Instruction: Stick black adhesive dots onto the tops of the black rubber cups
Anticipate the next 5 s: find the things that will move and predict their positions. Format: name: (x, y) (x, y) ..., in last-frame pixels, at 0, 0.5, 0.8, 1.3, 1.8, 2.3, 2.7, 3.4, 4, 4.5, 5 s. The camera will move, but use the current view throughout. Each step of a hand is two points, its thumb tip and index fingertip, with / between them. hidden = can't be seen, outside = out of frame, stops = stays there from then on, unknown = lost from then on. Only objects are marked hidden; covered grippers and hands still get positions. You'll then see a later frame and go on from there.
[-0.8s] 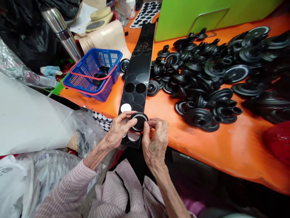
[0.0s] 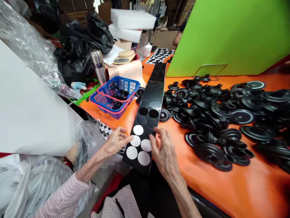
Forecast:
black rubber cup: (164, 114) (164, 114) (164, 114) (164, 114) (172, 113) (156, 133) (157, 141) (156, 143) (154, 142) (150, 141) (107, 75)
black adhesive dot: hidden (156, 133) (163, 134) (180, 141) (207, 157) (185, 151) (165, 146) (160, 144) (157, 143) (153, 141) (108, 74)
left hand: (133, 132)/(127, 131) (151, 138)/(148, 137) (149, 137)/(145, 131) (185, 134)/(176, 137) (191, 117)/(186, 115) (169, 134)/(165, 131) (164, 150)/(165, 133) (161, 153)/(165, 137) (158, 147)/(164, 137) (156, 143)/(159, 137) (116, 93)/(112, 97)
right hand: (151, 130)/(152, 127) (154, 139)/(154, 133) (167, 137)/(160, 137) (190, 142)/(184, 145) (222, 160)/(214, 162) (196, 151)/(192, 155) (177, 146)/(172, 149) (170, 145)/(166, 147) (167, 144)/(164, 147) (161, 143)/(162, 143) (136, 83)/(135, 87)

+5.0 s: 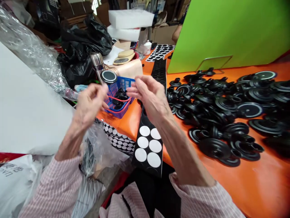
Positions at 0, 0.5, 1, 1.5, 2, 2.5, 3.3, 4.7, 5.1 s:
long black sticker sheet: (156, 100) (156, 108) (164, 106) (163, 111) stops
black rubber cup: hidden hidden (149, 103) (149, 103) (147, 103) (146, 117) (157, 135) (140, 123) hidden
black adhesive dot: hidden hidden (157, 123) (158, 131) (166, 130) (163, 138) (156, 135) (140, 124) hidden
left hand: (117, 93)/(114, 97) (151, 128)/(146, 126) (163, 131)/(163, 129) (157, 125)/(151, 127) (150, 104)/(151, 100) (142, 113)/(144, 113) (154, 139)/(157, 126) (140, 121)/(140, 114) (143, 118)/(137, 116)
right hand: (136, 83)/(135, 86) (162, 133)/(167, 128) (157, 126)/(157, 121) (165, 133)/(157, 130) (174, 128)/(172, 132) (170, 138)/(171, 136) (165, 135)/(162, 139) (143, 120)/(147, 125) (161, 105)/(163, 105)

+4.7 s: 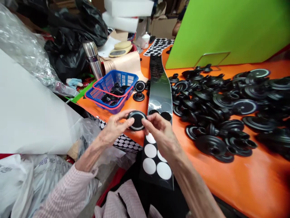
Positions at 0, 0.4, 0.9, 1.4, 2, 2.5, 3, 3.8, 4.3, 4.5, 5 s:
black rubber cup: (139, 96) (139, 96) (139, 96) (139, 96) (139, 96) (140, 95) (142, 122) (148, 132) (146, 133) (145, 133) (140, 131)
black adhesive dot: hidden hidden (168, 127) (175, 129) (162, 127) (172, 131) (160, 134) (150, 133) (147, 133) (146, 133) (141, 131)
left hand: (137, 117)/(137, 110) (140, 115)/(134, 112) (166, 129)/(160, 128) (168, 130)/(162, 132) (160, 122)/(157, 123) (148, 97)/(144, 90) (143, 119)/(147, 119) (148, 137)/(151, 125) (148, 133)/(148, 125) (147, 132)/(147, 125) (142, 131)/(143, 125)
right hand: (140, 117)/(144, 122) (159, 100)/(161, 101) (165, 131)/(167, 124) (179, 130)/(173, 128) (167, 128)/(165, 129) (181, 133)/(179, 135) (169, 133)/(167, 138) (158, 132)/(156, 137) (156, 133)/(155, 137) (155, 134)/(154, 137) (147, 131)/(149, 133)

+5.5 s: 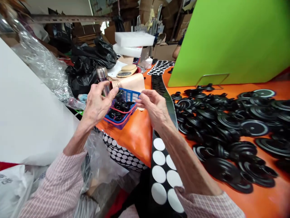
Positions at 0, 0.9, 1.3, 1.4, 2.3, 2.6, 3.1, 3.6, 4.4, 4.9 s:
long black sticker sheet: (167, 116) (169, 127) stops
black rubber cup: (145, 103) (145, 103) (145, 103) (145, 103) (141, 122) (139, 130) (164, 156) (163, 157) (159, 158) (153, 155)
black adhesive dot: (161, 133) (161, 133) (163, 139) (162, 140) (180, 152) (179, 159) (164, 158) (163, 158) (158, 157) (152, 155)
right hand: (143, 98)/(143, 98) (164, 138)/(162, 133) (171, 145)/(163, 141) (168, 146)/(163, 140) (191, 155)/(188, 153) (191, 162)/(189, 163) (175, 159)/(173, 166) (173, 159)/(171, 165) (169, 160)/(167, 163) (161, 156)/(166, 157)

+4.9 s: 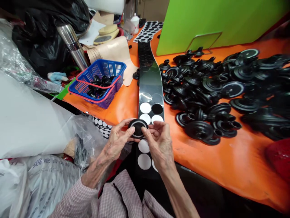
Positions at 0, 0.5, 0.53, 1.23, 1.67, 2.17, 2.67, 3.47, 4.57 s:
black rubber cup: (138, 128) (85, 63) (82, 68) hidden hidden hidden hidden hidden hidden
black rubber cup: (198, 130) (198, 130) (198, 130) (198, 130) (198, 130) (198, 130) (196, 128) (179, 170) (174, 170)
black adhesive dot: (138, 128) (87, 64) (85, 69) hidden hidden hidden hidden hidden hidden
black adhesive dot: (157, 109) (157, 110) (157, 110) (157, 110) (171, 110) (184, 137) (230, 194) (200, 190) (177, 175)
left hand: (139, 129)/(138, 122) (89, 64)/(85, 57) (96, 73)/(93, 68) (155, 113)/(149, 114) (151, 114)/(142, 113) (188, 133)/(178, 131) (218, 136)/(209, 129) (198, 199)/(189, 165) (185, 197)/(184, 167)
right hand: (145, 128)/(151, 128) (122, 72)/(123, 72) (132, 80)/(132, 78) (157, 115)/(157, 110) (175, 114)/(165, 117) (195, 142)/(188, 142) outside/(240, 202) (228, 210)/(215, 202) (195, 185)/(188, 183)

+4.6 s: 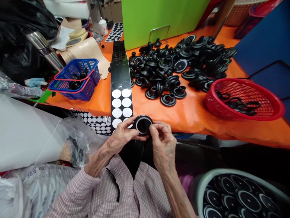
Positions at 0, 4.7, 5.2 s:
blue plastic basket: (75, 79) (164, 35) (163, 40)
left hand: (144, 131)/(145, 118) (148, 21)/(144, 21) unknown
right hand: (151, 125)/(150, 128) (200, 24)/(194, 35) unknown

